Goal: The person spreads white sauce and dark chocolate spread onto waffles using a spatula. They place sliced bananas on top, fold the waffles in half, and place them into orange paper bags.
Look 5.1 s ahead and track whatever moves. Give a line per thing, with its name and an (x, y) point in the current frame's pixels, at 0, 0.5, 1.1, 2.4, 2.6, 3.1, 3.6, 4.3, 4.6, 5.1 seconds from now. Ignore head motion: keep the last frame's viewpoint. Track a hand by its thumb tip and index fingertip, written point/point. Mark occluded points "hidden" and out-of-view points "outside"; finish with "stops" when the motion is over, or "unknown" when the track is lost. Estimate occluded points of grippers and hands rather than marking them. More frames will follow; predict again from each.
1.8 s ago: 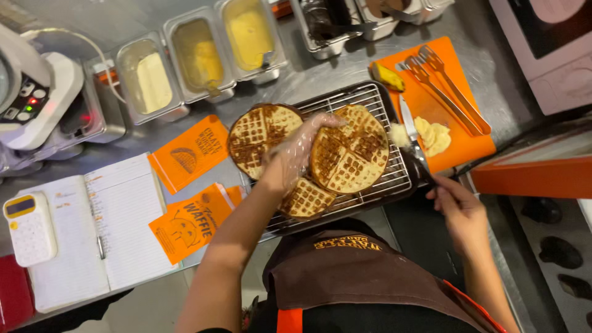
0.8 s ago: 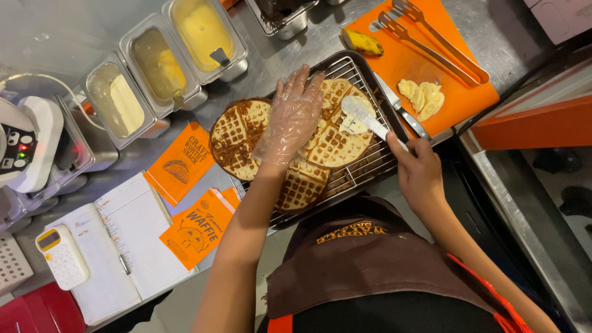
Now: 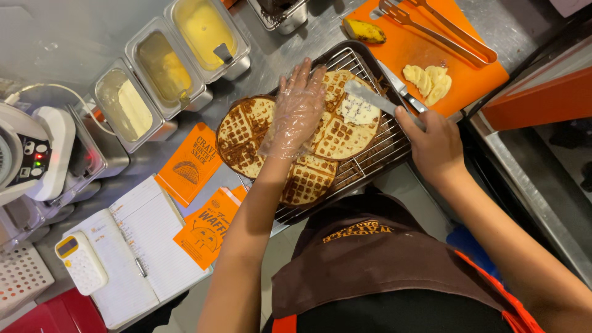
metal spreading spatula with wooden handle: (387, 106) (390, 111) (394, 156) (358, 154) (352, 165) (373, 172) (381, 159) (399, 135) (400, 141) (396, 153)
right hand: (416, 130)/(397, 110) (415, 138)/(402, 118) (438, 193)/(410, 162) (391, 181)/(369, 153) (388, 198)/(360, 169) (398, 184)/(389, 175) (409, 176)/(404, 177) (422, 175)/(413, 149) (413, 181)/(410, 157) (410, 179)/(400, 161)

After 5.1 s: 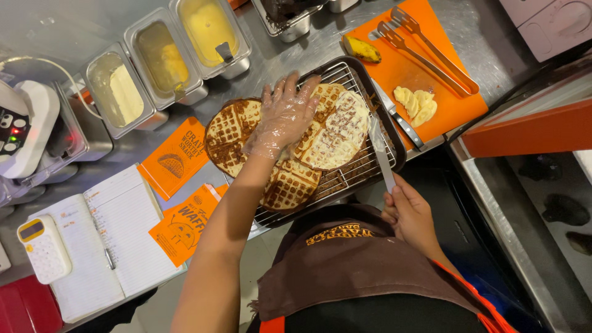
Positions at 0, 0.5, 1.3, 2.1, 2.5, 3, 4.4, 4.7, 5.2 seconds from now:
metal spreading spatula with wooden handle: (384, 165) (377, 152) (337, 178) (388, 169) (391, 162) (396, 166) (149, 101) (170, 93) (170, 93)
golden waffle with white spread: (327, 127) (327, 127) (327, 127) (327, 127) (328, 125) (350, 128) (372, 134) stops
left hand: (314, 98)/(315, 78) (314, 97)/(316, 78) (308, 96)/(310, 78) (308, 98)/(309, 79) (315, 112)/(293, 104) (372, 158)/(367, 120) outside outside (141, 317)/(142, 306)
right hand: (396, 190)/(387, 173) (390, 189)/(389, 162) (366, 205)/(345, 179) (418, 201)/(398, 175) (423, 196)/(405, 170) (429, 199)/(414, 174) (127, 103)/(131, 93) (58, 116)/(47, 104) unknown

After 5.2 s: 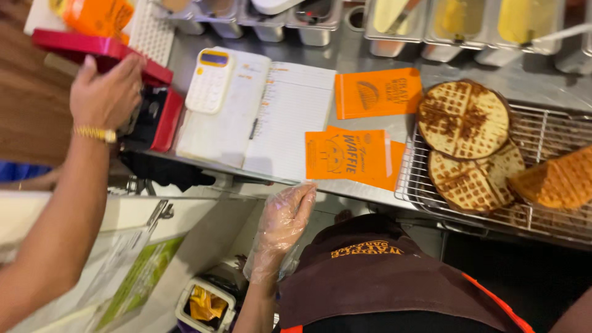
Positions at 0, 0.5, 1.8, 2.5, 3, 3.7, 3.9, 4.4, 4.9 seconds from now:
round waffle with dark brown patches: (463, 119) (463, 119) (535, 115) outside outside (528, 126) stops
round pale waffle with brown grid: (475, 179) (475, 179) (475, 179) (475, 179) (489, 142) (462, 147) (493, 135) (515, 126) outside
left hand: (313, 194)/(313, 184) (402, 182)/(399, 177) (552, 97)/(552, 79) (535, 144)/(509, 116) (495, 131)/(476, 125) (473, 141)/(460, 130) (497, 120)/(482, 105) (522, 99)/(507, 86) outside

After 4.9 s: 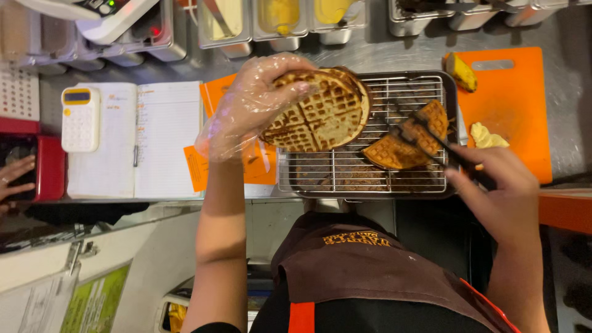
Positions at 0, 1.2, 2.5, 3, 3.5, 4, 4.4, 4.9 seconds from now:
golden waffle with white spread: (409, 140) (409, 140) (384, 112) (390, 106) stops
round pale waffle with brown grid: (314, 110) (370, 122) (517, 102) (337, 136) (319, 140) (319, 140) (321, 142) (328, 148)
slotted metal tongs: (438, 148) (431, 151) (522, 162) (397, 182) (411, 169) (396, 195) (409, 173) (380, 168)
left hand: (311, 89)/(317, 74) (361, 110)/(372, 91) (379, 111)/(384, 94) (319, 120)/(313, 94) (333, 140)/(320, 104) (331, 138)/(319, 103) (328, 131)/(303, 93) (337, 155)/(338, 142)
right hand: (447, 170)/(459, 148) (451, 173)/(456, 156) (522, 196)/(537, 189) (415, 210)/(416, 195) (423, 184)/(424, 168) (404, 209)/(402, 192) (426, 196)/(429, 176) (393, 184)/(387, 153)

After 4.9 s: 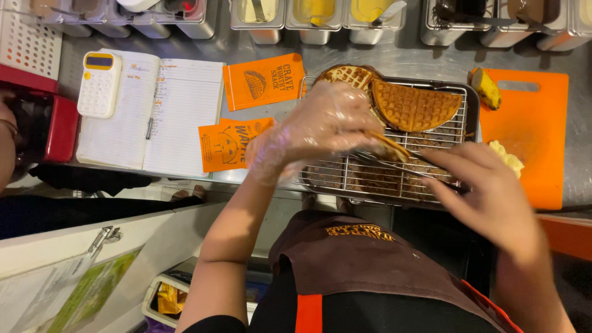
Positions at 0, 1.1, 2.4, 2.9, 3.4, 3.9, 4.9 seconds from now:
round pale waffle with brown grid: (370, 139) (315, 139) (251, 136) (237, 152) (232, 161) (248, 162) (304, 133)
slotted metal tongs: (418, 166) (359, 97) hidden hidden hidden (363, 121) (352, 136)
left hand: (380, 146)/(381, 134) (251, 156)/(252, 137) (225, 152)/(224, 123) (210, 158)/(217, 127) (198, 157)/(207, 130) (208, 127)/(226, 112) (295, 115)/(294, 82)
right hand: (429, 184)/(429, 153) (379, 111)/(386, 92) (387, 78)/(387, 76) (393, 62)/(389, 58) (363, 68)/(355, 61) (379, 138)/(365, 140) (365, 149)/(365, 134)

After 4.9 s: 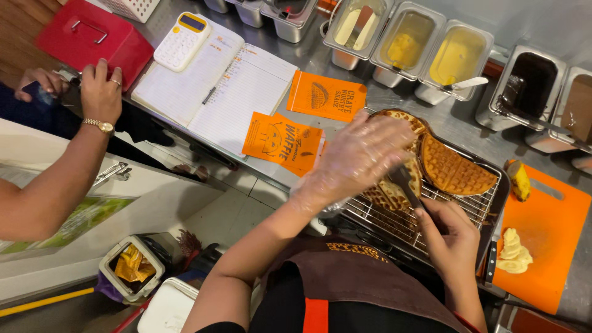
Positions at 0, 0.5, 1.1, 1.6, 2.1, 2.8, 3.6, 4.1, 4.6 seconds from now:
round pale waffle with brown grid: (388, 176) (416, 153) (416, 128) (368, 140) (364, 147) (333, 160) (190, 133) (176, 153) (181, 140)
slotted metal tongs: (411, 196) (442, 171) (453, 153) (412, 167) (390, 165) (473, 154) hidden hidden hidden
left hand: (402, 160)/(411, 136) (385, 89)/(378, 43) (324, 170)/(328, 118) (332, 144)/(335, 126) (306, 145)/(326, 118) (292, 149)/(325, 138) (156, 131)/(189, 123) (154, 161)/(157, 163) (110, 175)/(114, 176)
right hand: (418, 212)/(421, 200) (451, 194)/(452, 189) (446, 172)/(440, 176) (411, 186)/(405, 186) (391, 187)/(393, 184) (472, 179)/(488, 168) (257, 77)/(245, 50) outside outside

